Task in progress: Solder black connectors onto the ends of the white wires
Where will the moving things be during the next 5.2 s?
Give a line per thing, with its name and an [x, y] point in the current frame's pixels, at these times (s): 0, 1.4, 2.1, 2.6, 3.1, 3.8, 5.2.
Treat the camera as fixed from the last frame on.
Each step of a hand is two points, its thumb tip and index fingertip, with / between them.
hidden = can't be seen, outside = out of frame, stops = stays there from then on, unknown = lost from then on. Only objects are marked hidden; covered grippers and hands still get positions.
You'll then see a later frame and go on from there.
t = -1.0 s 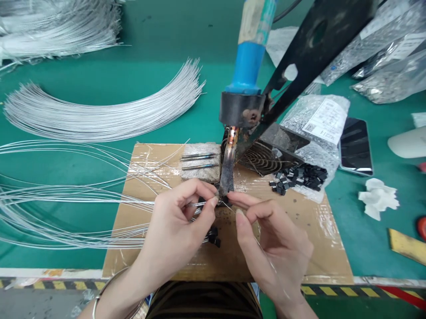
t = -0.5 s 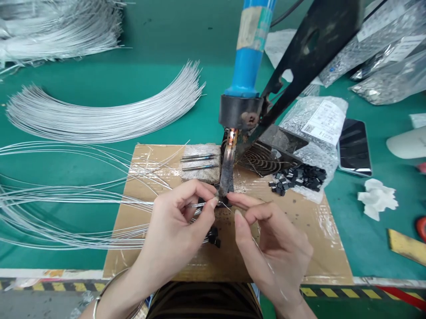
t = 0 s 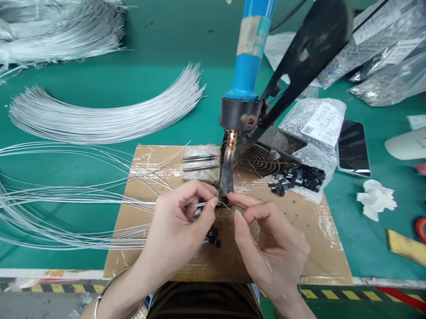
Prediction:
thin silver solder wire: [257, 245] [256, 248] [255, 249] [255, 253] [255, 254] [254, 254] [247, 252]
white wire pair with black connector: [106, 195] [105, 197] [105, 197] [104, 197] [104, 197] [103, 198] [96, 225]
left hand: [217, 202]/[217, 209] [217, 202]/[218, 209] [217, 202]/[217, 210] [216, 203]/[217, 211] [216, 203]/[217, 212] [216, 203]/[217, 212] [209, 241]/[217, 247]
right hand: [236, 217]/[241, 230] [235, 217]/[238, 227] [234, 219]/[236, 229] [233, 218]/[235, 228] [234, 217]/[235, 227] [234, 217]/[235, 227] [224, 236]/[223, 243]

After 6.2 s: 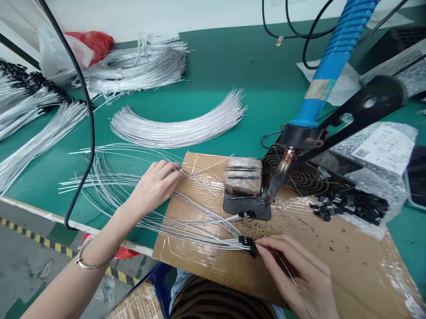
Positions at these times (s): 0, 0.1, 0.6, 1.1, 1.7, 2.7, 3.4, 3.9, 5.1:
thin silver solder wire: [292, 278] [292, 278] [293, 278] [292, 276] [272, 256] hidden [382, 272] [392, 277] [404, 285]
pair of white wires: hidden hidden [139, 150] [143, 158] [142, 191] [165, 206] [161, 199] [164, 201] [167, 200]
small black connector: hidden hidden hidden hidden hidden hidden [331, 217] [330, 218] [330, 226]
left hand: [179, 176]/[183, 177] [177, 175]/[183, 175] [179, 168]/[186, 169] [178, 174]/[181, 177] [184, 222]/[207, 215] [233, 241]/[233, 243] [240, 232]/[238, 236] [245, 230]/[242, 236] [245, 228]/[245, 231]
right hand: [262, 249]/[259, 250] [263, 248]/[260, 249] [263, 247]/[260, 248] [266, 245]/[264, 250] [228, 240]/[237, 250] [346, 233]/[297, 230] [329, 220]/[332, 219] [337, 224]/[334, 221] [331, 228]/[339, 225]

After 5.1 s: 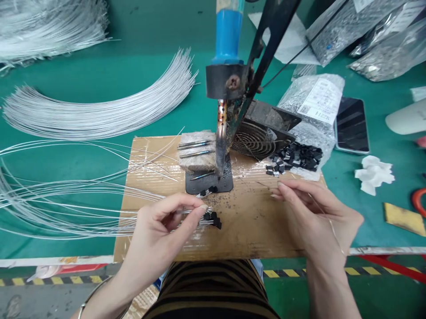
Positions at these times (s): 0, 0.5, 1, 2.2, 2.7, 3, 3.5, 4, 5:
thin silver solder wire: [326, 217] [314, 214] [281, 220] [259, 222] [249, 201] [253, 209] [259, 219] stops
pair of white wires: [83, 208] [84, 207] [88, 204] [95, 199] [96, 195] [97, 189] [99, 183] [104, 179] [103, 177]
small black connector: [278, 184] [270, 188] [238, 203] [217, 208] [220, 201] [221, 193] [221, 187] [221, 182] [221, 181]
left hand: [201, 209]/[202, 211] [200, 205]/[200, 207] [205, 208]/[206, 214] [211, 210]/[212, 218] [213, 201]/[213, 210] [214, 193]/[213, 201] [214, 188]/[212, 194] [214, 184]/[213, 189] [213, 181]/[213, 185]
right hand: [279, 186]/[284, 182] [272, 188]/[276, 187] [239, 198]/[238, 198] [220, 205]/[217, 209] [251, 198]/[237, 185] [247, 203]/[242, 196] [245, 194]/[245, 205] [236, 194]/[240, 207] [235, 195]/[241, 210]

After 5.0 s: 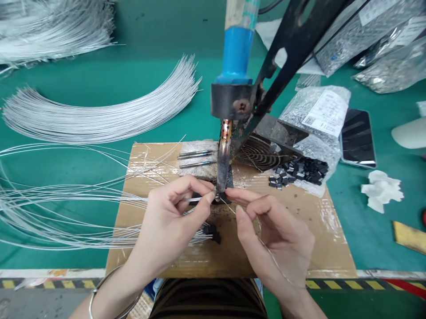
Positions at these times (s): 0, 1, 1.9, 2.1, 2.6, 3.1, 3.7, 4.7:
thin silver solder wire: [261, 241] [261, 244] [260, 247] [261, 247] [261, 249] stops
pair of white wires: [97, 192] [94, 194] [93, 195] stops
right hand: [237, 212]/[244, 230] [236, 212]/[242, 229] [233, 214]/[240, 228] [234, 214]/[240, 229] [233, 215]/[238, 228] [233, 215]/[237, 226] [233, 216]/[236, 227] [232, 215]/[234, 224]

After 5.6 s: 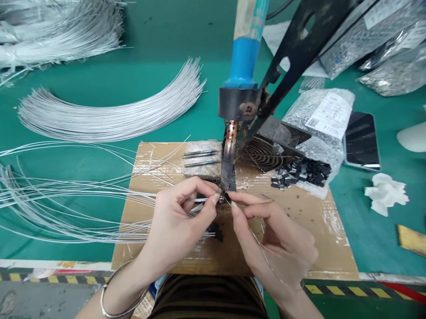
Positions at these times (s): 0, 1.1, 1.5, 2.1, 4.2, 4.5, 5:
thin silver solder wire: [260, 247] [259, 247] [259, 248] [259, 247] hidden [246, 254] [263, 233]
pair of white wires: [103, 190] [103, 190] [102, 190] [102, 189] [83, 198] [98, 199] [95, 196]
small black connector: [226, 196] [227, 197] [226, 198] [226, 196] [211, 231] [206, 231] [207, 233]
left hand: [219, 198]/[219, 204] [218, 199]/[220, 205] [218, 200]/[219, 207] [219, 197]/[220, 203] [124, 216]/[120, 212] [111, 205]/[115, 205] [155, 166]/[154, 168]
right hand: [235, 212]/[235, 219] [234, 210]/[235, 218] [235, 209]/[235, 218] [234, 209]/[233, 217] [223, 233]/[216, 235] [220, 236]/[218, 232] [271, 218]/[244, 219]

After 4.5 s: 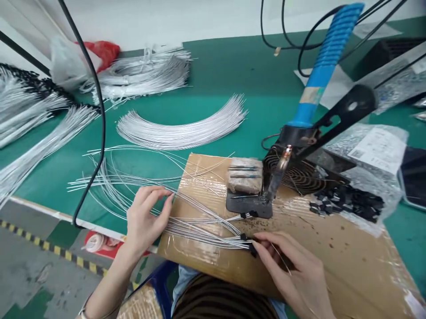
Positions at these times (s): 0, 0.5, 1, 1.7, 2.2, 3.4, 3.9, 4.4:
thin silver solder wire: [286, 268] [303, 254] hidden hidden hidden [303, 290] [302, 280] [317, 279]
pair of white wires: hidden [159, 152] [159, 152] [161, 153] [153, 161] [153, 206] [165, 202] [169, 205]
left hand: [171, 195]/[173, 196] [200, 172]/[199, 174] [194, 170]/[192, 173] [186, 165]/[183, 168] [180, 143]/[178, 147] [206, 239]/[195, 254] unknown
right hand: [257, 244]/[255, 240] [313, 239]/[280, 237] [303, 234]/[277, 239] [304, 236]/[280, 240] [296, 235]/[276, 242] [250, 271]/[258, 280] [254, 260]/[262, 271] [265, 261]/[273, 267]

